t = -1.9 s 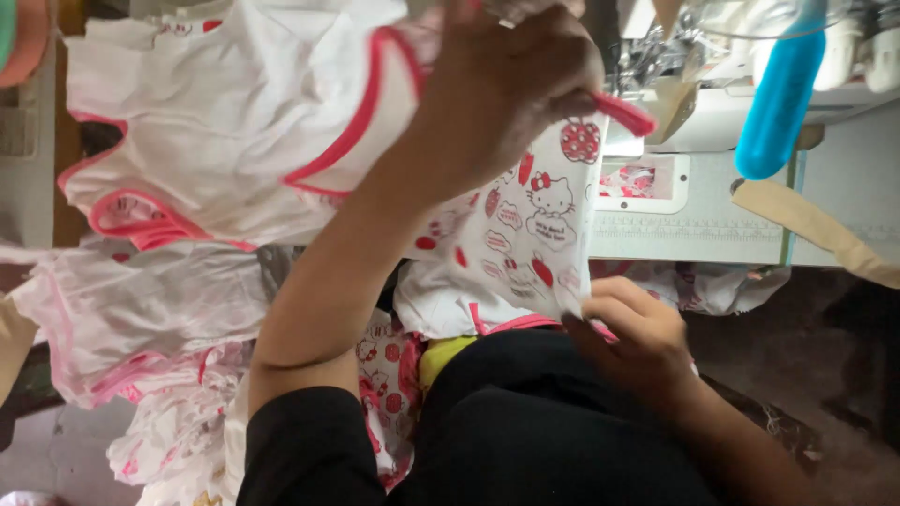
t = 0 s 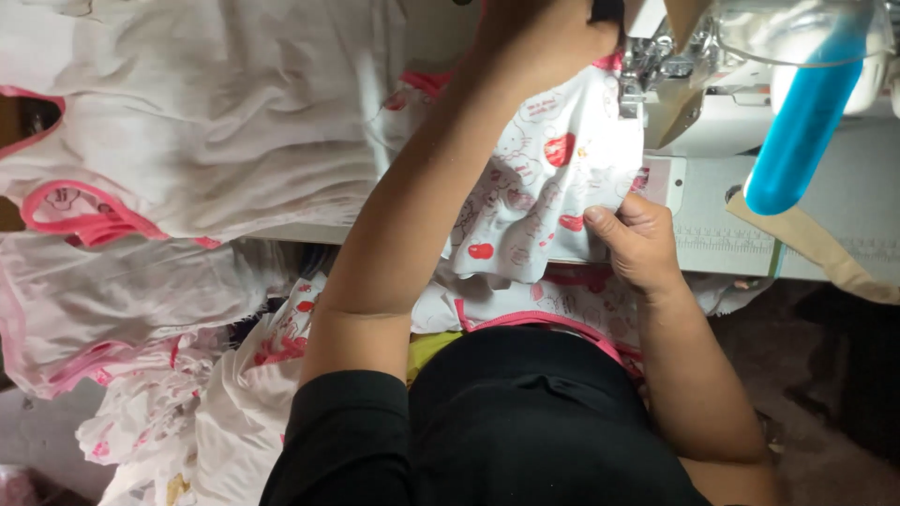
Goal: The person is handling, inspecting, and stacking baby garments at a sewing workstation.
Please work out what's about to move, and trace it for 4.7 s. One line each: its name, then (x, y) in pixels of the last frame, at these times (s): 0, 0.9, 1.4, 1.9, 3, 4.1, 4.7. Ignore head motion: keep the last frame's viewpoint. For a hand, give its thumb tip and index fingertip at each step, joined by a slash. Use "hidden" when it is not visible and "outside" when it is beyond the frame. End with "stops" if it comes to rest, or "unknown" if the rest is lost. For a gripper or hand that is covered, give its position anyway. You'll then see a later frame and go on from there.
white printed baby vest with pink trim: (548, 176) (528, 174) (541, 160) (533, 172) (529, 166) (506, 126) (511, 144)
left hand: (604, 30)/(582, 32) (560, 103)/(552, 110) (582, 54)/(568, 56) (606, 44)/(595, 44) (577, 86)/(571, 97) (568, 170)/(569, 186) (546, 103)/(566, 79)
right hand: (591, 213)/(589, 210) (595, 217)/(587, 205) (588, 217)/(585, 213) (584, 219)/(579, 206) (598, 201)/(601, 214) (629, 162)/(641, 142) (636, 59)/(656, 49)

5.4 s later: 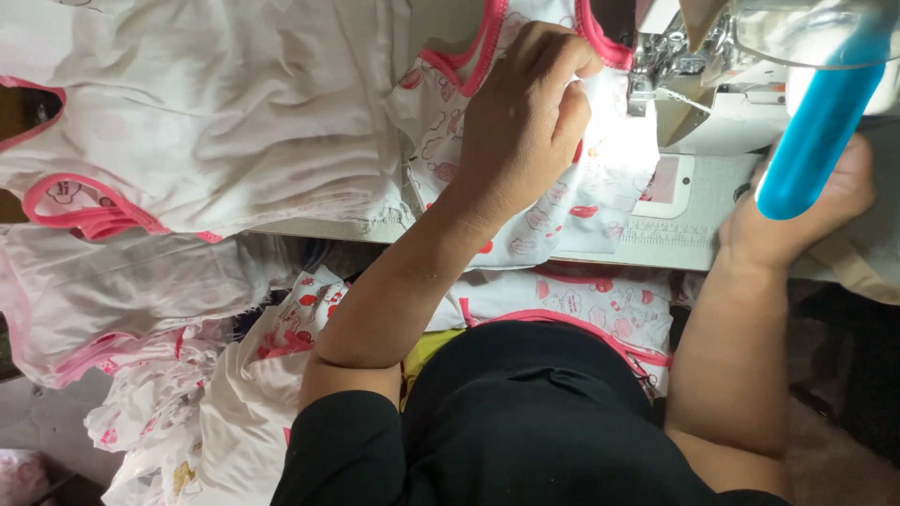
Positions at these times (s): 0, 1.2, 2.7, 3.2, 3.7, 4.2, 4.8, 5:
white printed baby vest with pink trim: (541, 155) (558, 107) (196, 150) (178, 138) stops
white printed baby vest with pink trim: (555, 302) (555, 302) (555, 302) (514, 299) (582, 306) (594, 313) (445, 344) (437, 274)
right hand: (805, 135)/(804, 158) (609, 172)/(643, 180) (416, 88)/(423, 85) (571, 320)/(574, 310) (627, 359)/(641, 346) (640, 371)/(649, 359) (587, 283)/(583, 273) (561, 215)/(569, 209)

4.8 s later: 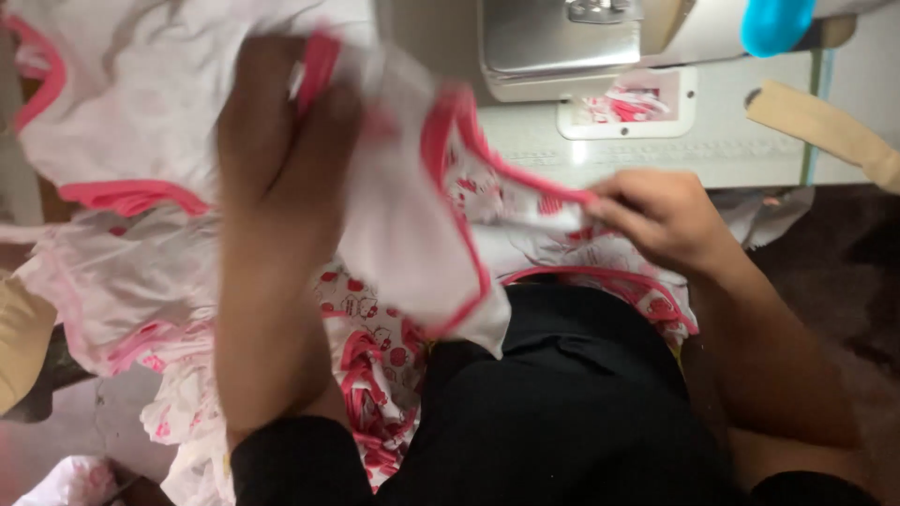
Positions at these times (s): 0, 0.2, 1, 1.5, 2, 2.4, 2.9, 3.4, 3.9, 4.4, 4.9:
white printed baby vest with pink trim: (415, 197) (432, 173) (437, 161) (431, 160) (421, 161) (423, 167) (456, 152) (426, 156) (422, 176) (433, 167) (430, 170)
left hand: (342, 97)/(346, 60) (389, 62)/(377, 43) (537, 145)/(542, 136) (530, 179)/(527, 176) (538, 182)/(534, 183) (537, 169)/(532, 163) (549, 167)/(545, 160) (531, 160)/(524, 154) (512, 170)/(505, 168) (510, 177)/(501, 186) (501, 208)/(503, 219)
right hand: (588, 208)/(585, 201) (559, 149)/(568, 145) (569, 154)/(577, 137) (581, 156)/(591, 148) (544, 174)/(544, 168) (549, 189)/(551, 177) (588, 171)/(591, 152) (569, 161)/(556, 158) (551, 207)/(550, 197) (530, 230)/(543, 221) (564, 223)/(579, 217)

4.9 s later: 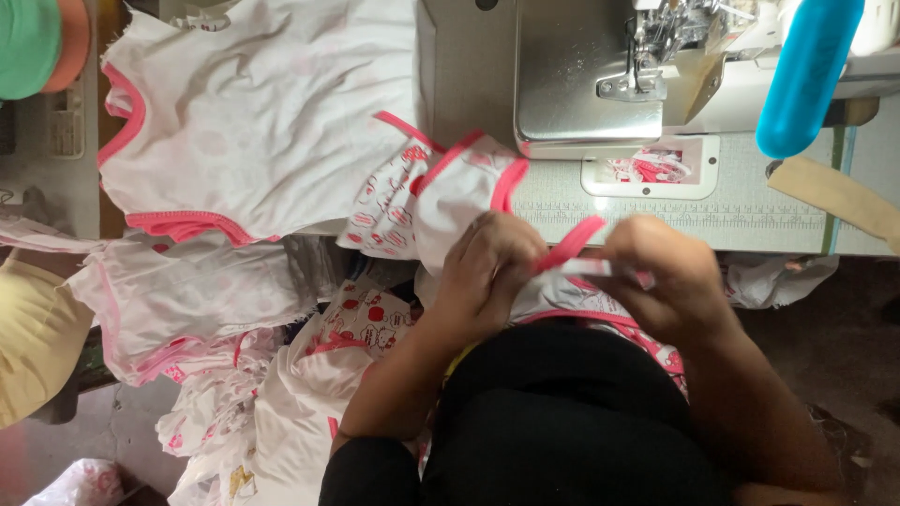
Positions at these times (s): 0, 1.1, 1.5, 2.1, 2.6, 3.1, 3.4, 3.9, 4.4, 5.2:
white printed baby vest with pink trim: (464, 218) (477, 162) (491, 140) (527, 125) (534, 126) (534, 125) (545, 114) (537, 122) stops
left hand: (533, 264)/(533, 273) (635, 123)/(616, 130) (621, 70)/(615, 70) (597, 14)/outside outside (603, 15)/outside outside (620, 30)/(612, 30) (610, 6)/(602, 1) (634, 27)/(621, 33)
right hand: (591, 279)/(605, 274) (621, 194)/(612, 176) (627, 161)/(622, 137) (622, 165)/(628, 138) (624, 164)/(632, 135) stops

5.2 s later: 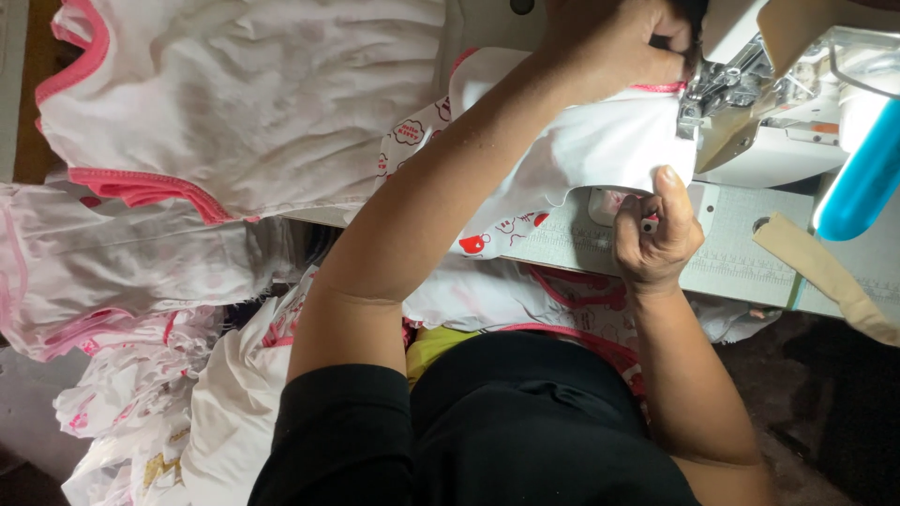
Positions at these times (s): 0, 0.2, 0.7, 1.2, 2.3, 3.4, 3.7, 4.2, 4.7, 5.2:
white printed baby vest with pink trim: (570, 141) (568, 147) (562, 159) (528, 160) (528, 148) (629, 298) (586, 275) (592, 319) (603, 239) (605, 195)
left hand: (686, 69)/(672, 72) (666, 60)/(658, 65) (643, 71)/(638, 70) (655, 171)/(653, 182) (572, 63)/(590, 15) (616, 398)/(657, 363) (658, 334)/(632, 321) (609, 339)/(578, 167) (650, 150)/(720, 56) (660, 196)/(676, 176)
right hand: (647, 198)/(665, 176) (648, 198)/(666, 175) (643, 199)/(664, 177) (693, 173)/(673, 177) (715, 217)/(714, 212) (678, 238)/(673, 210) (618, 334)/(677, 281) (656, 273)/(650, 267) (659, 242)/(658, 242) (709, 197)/(703, 196)

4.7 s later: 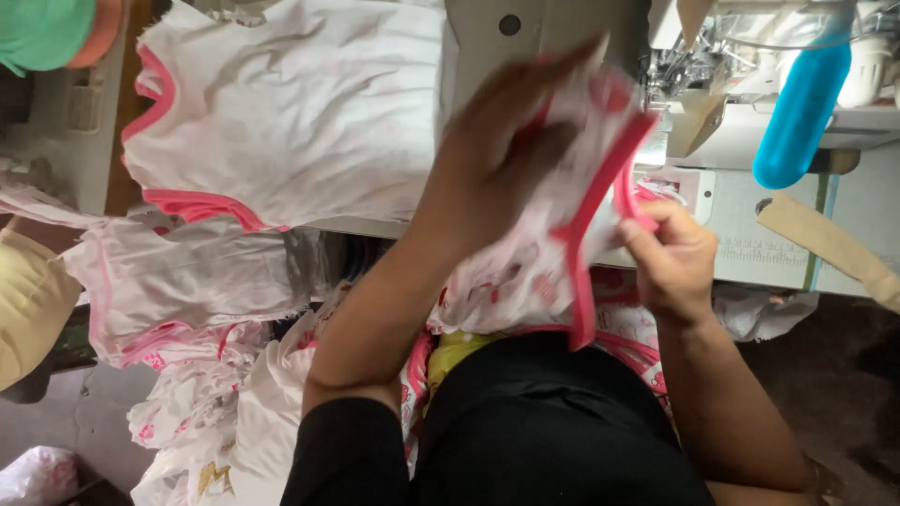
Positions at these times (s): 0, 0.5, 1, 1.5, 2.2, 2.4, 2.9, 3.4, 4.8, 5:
white printed baby vest with pink trim: (555, 218) (566, 182) (560, 200) (573, 219) (546, 183) (546, 189) (541, 191) (557, 183) (567, 172) (573, 168)
left hand: (562, 127)/(587, 40) (611, 177)/(620, 157) (651, 209)/(635, 202) (617, 206)/(607, 203) (626, 128)/(614, 123) (619, 132)/(605, 130) (626, 150)/(608, 145) (630, 103)/(626, 119) (609, 29)/(648, 18) (634, 44)/(619, 35)
right hand: (625, 224)/(625, 224) (667, 178)/(663, 178) (638, 229)/(636, 205) (645, 246)/(650, 237) (608, 292)/(605, 289) (612, 249)/(628, 235) (599, 234)/(618, 219) (613, 225)/(610, 232) (618, 225)/(615, 206) (619, 224)/(616, 207)

